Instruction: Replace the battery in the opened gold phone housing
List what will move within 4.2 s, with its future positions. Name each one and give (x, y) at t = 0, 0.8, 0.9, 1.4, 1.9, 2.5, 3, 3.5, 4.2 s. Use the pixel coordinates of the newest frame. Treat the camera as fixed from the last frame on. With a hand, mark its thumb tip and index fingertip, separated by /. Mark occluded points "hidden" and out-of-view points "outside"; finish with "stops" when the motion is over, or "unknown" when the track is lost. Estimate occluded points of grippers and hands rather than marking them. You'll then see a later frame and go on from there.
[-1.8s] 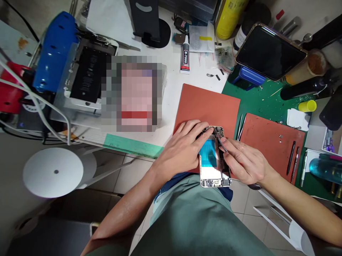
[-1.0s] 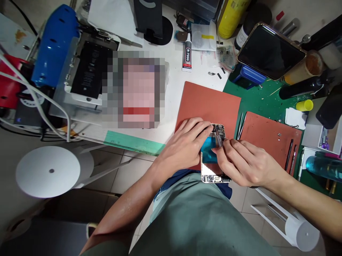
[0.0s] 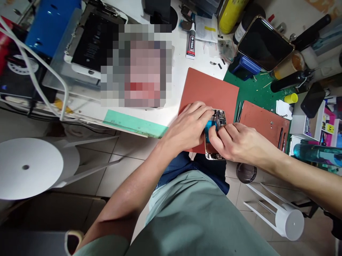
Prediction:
red-capped precision screwdriver: (218, 122) (219, 123) (218, 123) (220, 122) (221, 124) (223, 123) (222, 121) (255, 126) (298, 133)
left hand: (202, 126)/(217, 116) (201, 127)/(217, 116) (200, 127)/(217, 115) (199, 126)/(216, 116) (200, 127)/(215, 116) (202, 127)/(214, 115) (200, 126)/(215, 116) (207, 143)/(213, 117) (200, 144)/(220, 116)

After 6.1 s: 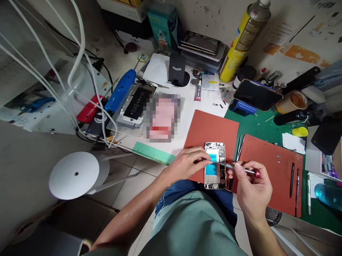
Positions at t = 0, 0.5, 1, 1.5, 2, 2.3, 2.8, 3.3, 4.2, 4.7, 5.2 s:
red-capped precision screwdriver: (238, 169) (238, 169) (239, 169) (238, 167) (250, 162) (241, 149) (237, 147) (234, 146) (227, 143) stops
left hand: (211, 162)/(211, 162) (210, 161)/(211, 162) (210, 162)/(212, 162) (210, 162)/(212, 164) (214, 167)/(213, 159) (215, 169)/(215, 160) (214, 169)/(213, 162) (214, 169)/(214, 161) (214, 170)/(208, 166) stops
right hand: (237, 167)/(245, 167) (236, 167)/(245, 167) (235, 169)/(245, 168) (235, 168)/(243, 165) (241, 163)/(257, 158) (233, 150)/(241, 144) (229, 146)/(237, 141) (227, 145)/(232, 140) (224, 140)/(224, 141) (224, 147)/(221, 142) (223, 143)/(222, 142)

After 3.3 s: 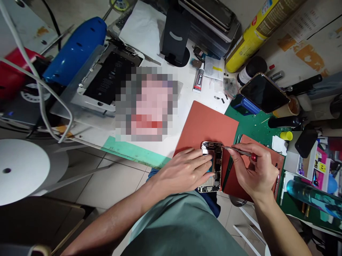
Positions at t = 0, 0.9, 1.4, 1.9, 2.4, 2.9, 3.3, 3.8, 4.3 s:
red-capped precision screwdriver: (239, 151) (233, 148) (232, 148) (231, 149) (233, 148) (232, 149) (232, 148) (232, 150) (264, 170)
left hand: (213, 174)/(212, 165) (213, 175)/(205, 170) (212, 175)/(205, 170) (213, 175)/(204, 171) (212, 175)/(206, 169) (212, 175)/(205, 170) (213, 174)/(205, 170) (212, 174)/(204, 171) (212, 195)/(212, 174)
right hand: (231, 149)/(239, 145) (228, 144)/(231, 146) (228, 151)/(227, 146) (226, 146)/(228, 147) (228, 147)/(230, 147) (228, 145)/(229, 147) (227, 144)/(228, 147) (227, 143)/(230, 150) (252, 163)/(268, 167)

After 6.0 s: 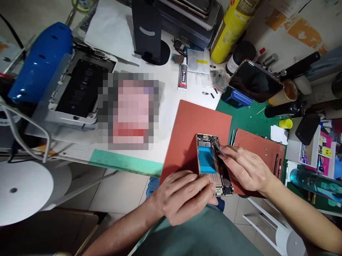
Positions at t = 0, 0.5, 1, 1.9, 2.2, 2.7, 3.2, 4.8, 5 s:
opened gold phone housing: (213, 164) (213, 164) (210, 163) (209, 163) (209, 163) (210, 164) (205, 162) stops
red-capped precision screwdriver: (218, 149) (216, 148) (214, 148) (212, 148) (212, 148) (214, 149) (257, 192) (252, 169) (252, 169)
left hand: (215, 197)/(212, 187) (214, 195)/(212, 187) (213, 197)/(211, 186) (211, 199)/(209, 187) (212, 199)/(210, 186) (210, 195)/(211, 185) (191, 189)/(202, 185) (199, 143)/(204, 130) (199, 144)/(204, 132)
right hand: (230, 165)/(220, 163) (225, 166)/(217, 163) (219, 167)/(214, 161) (212, 162)/(210, 162) (214, 163)/(210, 161) (219, 162)/(212, 162) (251, 190)/(262, 194) (286, 181)/(276, 178) (251, 174)/(243, 173)

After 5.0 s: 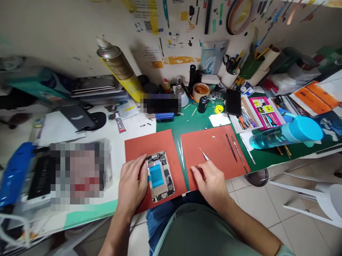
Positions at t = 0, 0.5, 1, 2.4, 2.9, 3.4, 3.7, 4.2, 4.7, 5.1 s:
opened gold phone housing: (160, 176) (159, 178) (158, 180) (159, 178) (159, 186) stops
metal tweezers: (181, 152) (181, 153) hidden (230, 142) (205, 166) (161, 172) (158, 170) (157, 170) (155, 172) (153, 171)
left hand: (146, 167)/(148, 155) (142, 171)/(148, 154) (141, 171)/(147, 156) (144, 170)/(149, 157) (143, 175)/(149, 163) (150, 179)/(159, 168) (153, 179)/(160, 167) stops
right hand: (197, 166)/(198, 169) (186, 165)/(187, 170) unknown

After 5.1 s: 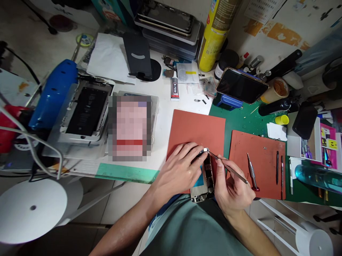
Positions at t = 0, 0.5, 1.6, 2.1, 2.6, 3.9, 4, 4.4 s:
red-capped precision screwdriver: (252, 171) (252, 171) (252, 171) (251, 169) (277, 187) (249, 176) (242, 173) (232, 172)
metal tweezers: (229, 167) (230, 169) (279, 164) (277, 171) stops
left hand: (197, 164)/(208, 154) (197, 164)/(208, 154) (193, 161)/(207, 153) (192, 158)/(200, 153) (191, 157)/(195, 157) (202, 173)/(211, 168) (205, 174)/(211, 168) (206, 176)/(210, 173)
right hand: (220, 164)/(221, 160) (221, 165)/(222, 161) (279, 175)/(274, 171) (252, 180)/(253, 179) (276, 188)/(276, 188) (254, 172)/(259, 170) (246, 170)/(250, 167) (234, 167)/(238, 165)

